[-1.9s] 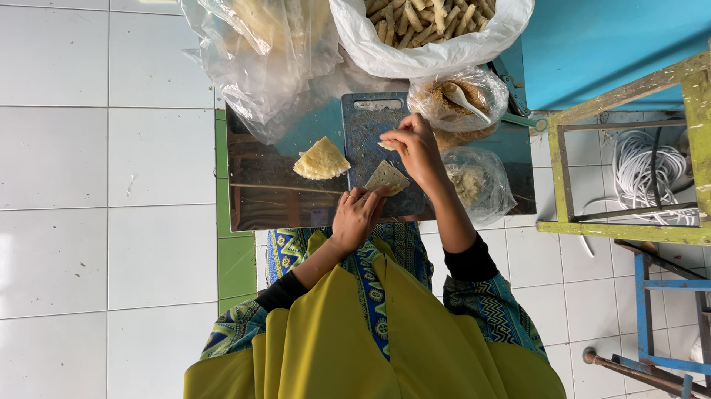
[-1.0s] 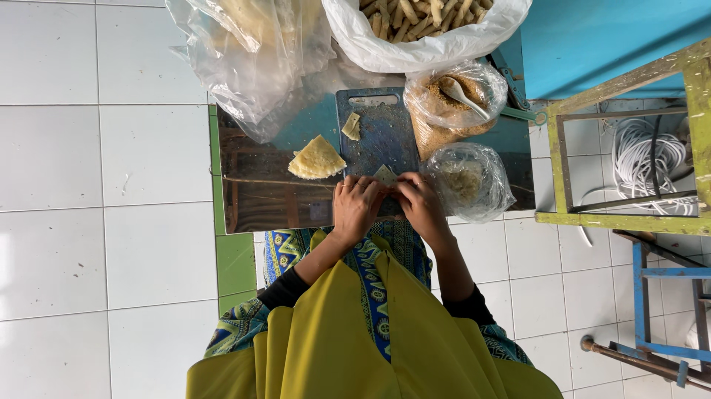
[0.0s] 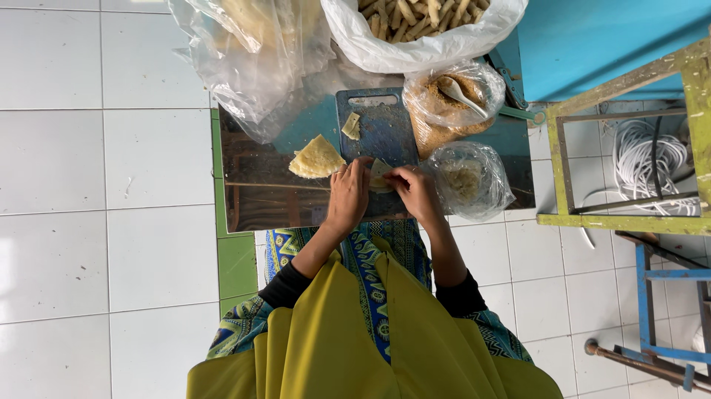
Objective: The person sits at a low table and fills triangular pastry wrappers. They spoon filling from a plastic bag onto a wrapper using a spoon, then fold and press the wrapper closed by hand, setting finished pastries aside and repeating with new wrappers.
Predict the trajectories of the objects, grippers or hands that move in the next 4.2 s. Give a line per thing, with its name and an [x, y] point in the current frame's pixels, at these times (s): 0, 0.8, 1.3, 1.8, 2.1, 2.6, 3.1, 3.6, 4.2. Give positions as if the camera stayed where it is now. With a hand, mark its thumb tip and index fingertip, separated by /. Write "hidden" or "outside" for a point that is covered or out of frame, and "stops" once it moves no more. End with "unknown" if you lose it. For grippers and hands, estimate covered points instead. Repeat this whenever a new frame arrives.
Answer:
left hand: [370, 170]/[368, 160] [375, 182]/[368, 166] stops
right hand: [391, 179]/[388, 173] [479, 192]/[470, 173] [473, 195]/[463, 181] [458, 199]/[463, 191] [469, 191]/[474, 188] [491, 195]/[491, 187] [470, 193]/[477, 191] [396, 181]/[389, 167] [410, 176]/[393, 172]

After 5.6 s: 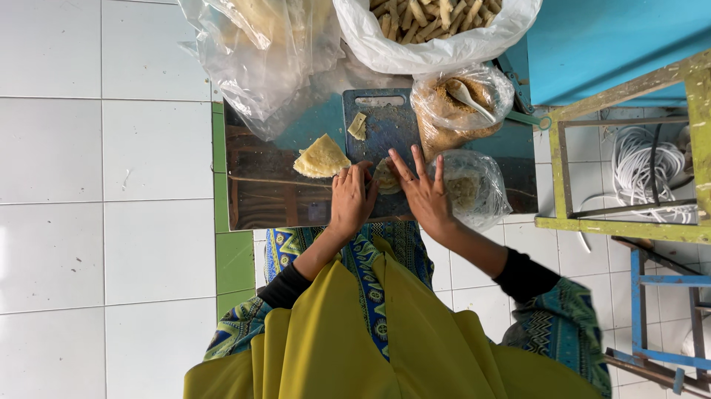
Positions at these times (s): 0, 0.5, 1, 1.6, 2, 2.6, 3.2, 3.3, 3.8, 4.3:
white plastic spoon: [470, 101] [470, 101] [470, 101] [470, 101] [470, 101] [464, 102] [468, 100] [471, 97] [438, 132] [393, 180]
left hand: [376, 182]/[369, 165] [378, 181]/[371, 166] [375, 180]/[369, 165] [375, 179]/[368, 165] [374, 179]/[368, 166] [373, 183]/[367, 171] [372, 184]/[367, 171] [371, 184]/[367, 171] [361, 178]/[354, 164] [369, 191]/[362, 165]
right hand: [415, 182]/[390, 160] [400, 203]/[400, 179] [379, 218]/[398, 185] [398, 177]/[405, 181] [450, 140]/[457, 140] [474, 120]/[486, 109] [493, 109]/[494, 104] [495, 107]/[495, 104] [470, 149]/[470, 143] [418, 191]/[418, 185]

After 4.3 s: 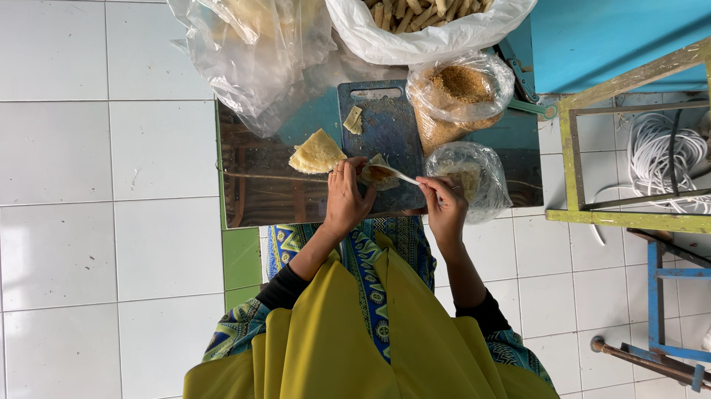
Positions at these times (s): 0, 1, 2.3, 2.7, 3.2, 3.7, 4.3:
white plastic spoon: [394, 174] [403, 174] [478, 91] stops
left hand: [370, 186]/[363, 160] [363, 177]/[357, 156] [365, 196]/[368, 178] [367, 195]/[371, 188] [368, 195]/[373, 188] [371, 177]/[368, 171] [371, 181]/[374, 176]
right hand: [420, 185]/[420, 179] [429, 190]/[429, 185] [392, 183]/[398, 181] [391, 188]/[391, 175] [396, 183]/[392, 177] [389, 180]/[385, 172] [390, 185]/[388, 177]

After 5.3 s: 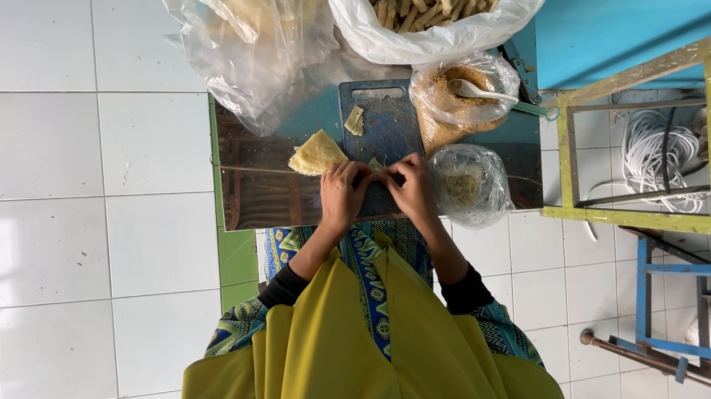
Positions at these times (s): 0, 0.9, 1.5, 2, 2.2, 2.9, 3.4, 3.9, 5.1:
triangular pastry wrapper: [375, 170] [373, 166] [374, 159] [389, 136] [439, 26] hidden hidden hidden hidden
triangular pastry wrapper: hidden hidden hidden hidden hidden [321, 151] [411, 135] [384, 172] [380, 171]
left hand: [371, 176]/[367, 171] [366, 173]/[367, 168] [366, 152]/[357, 142] [312, 154]/[294, 153] [316, 156]/[300, 150] [314, 156]/[303, 154] [313, 157]/[296, 148] [421, 212]/[428, 199] [362, 170]/[353, 161]
right hand: [381, 177]/[388, 173] [387, 169]/[381, 163] [389, 161]/[377, 155] [401, 138]/[393, 125] [456, 29]/[447, 24] [325, 149]/[326, 146] [410, 151]/[409, 147] [479, 199]/[466, 183] [408, 163]/[387, 157]

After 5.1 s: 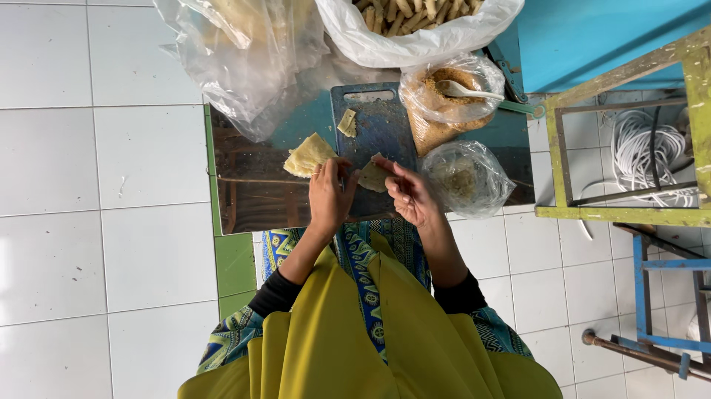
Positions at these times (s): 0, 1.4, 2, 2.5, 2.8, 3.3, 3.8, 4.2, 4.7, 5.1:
right hand: [402, 167]/[381, 161] [420, 170]/[389, 145] [411, 186]/[397, 174] [404, 182]/[380, 162] [404, 184]/[385, 167] [481, 202]/[468, 181] [476, 201]/[460, 191] [404, 176]/[384, 159] [406, 193]/[392, 182] [482, 106]/[489, 91]

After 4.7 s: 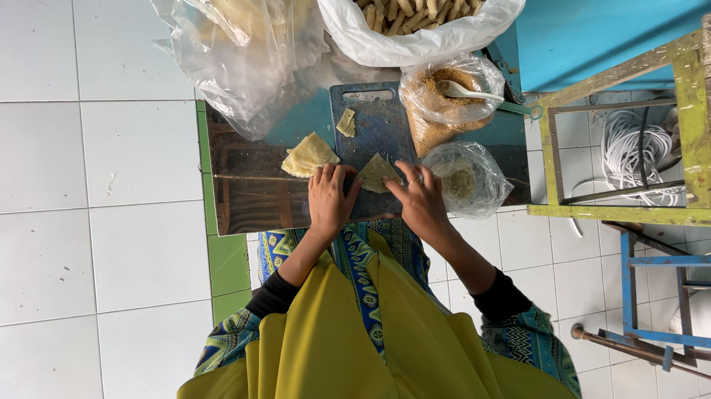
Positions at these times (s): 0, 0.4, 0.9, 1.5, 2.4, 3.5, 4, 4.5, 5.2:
white plastic spoon: [468, 92] [464, 91] [468, 85] [470, 89] [424, 154] [470, 94] stops
left hand: [360, 179]/[350, 172] [363, 182]/[349, 176] [361, 182]/[349, 173] [361, 178]/[352, 175] [373, 190]/[357, 163] [366, 187]/[358, 168] [362, 195]/[362, 177] [364, 184]/[366, 179] [367, 177]/[366, 170]
right hand: [402, 192]/[388, 181] [479, 106]/[486, 91] [480, 91]/[485, 87] [493, 91]/[491, 88] [452, 158]/[449, 153] [489, 114]/[488, 108] [392, 186]/[399, 178] [375, 194]/[379, 181] [381, 178]/[383, 171]

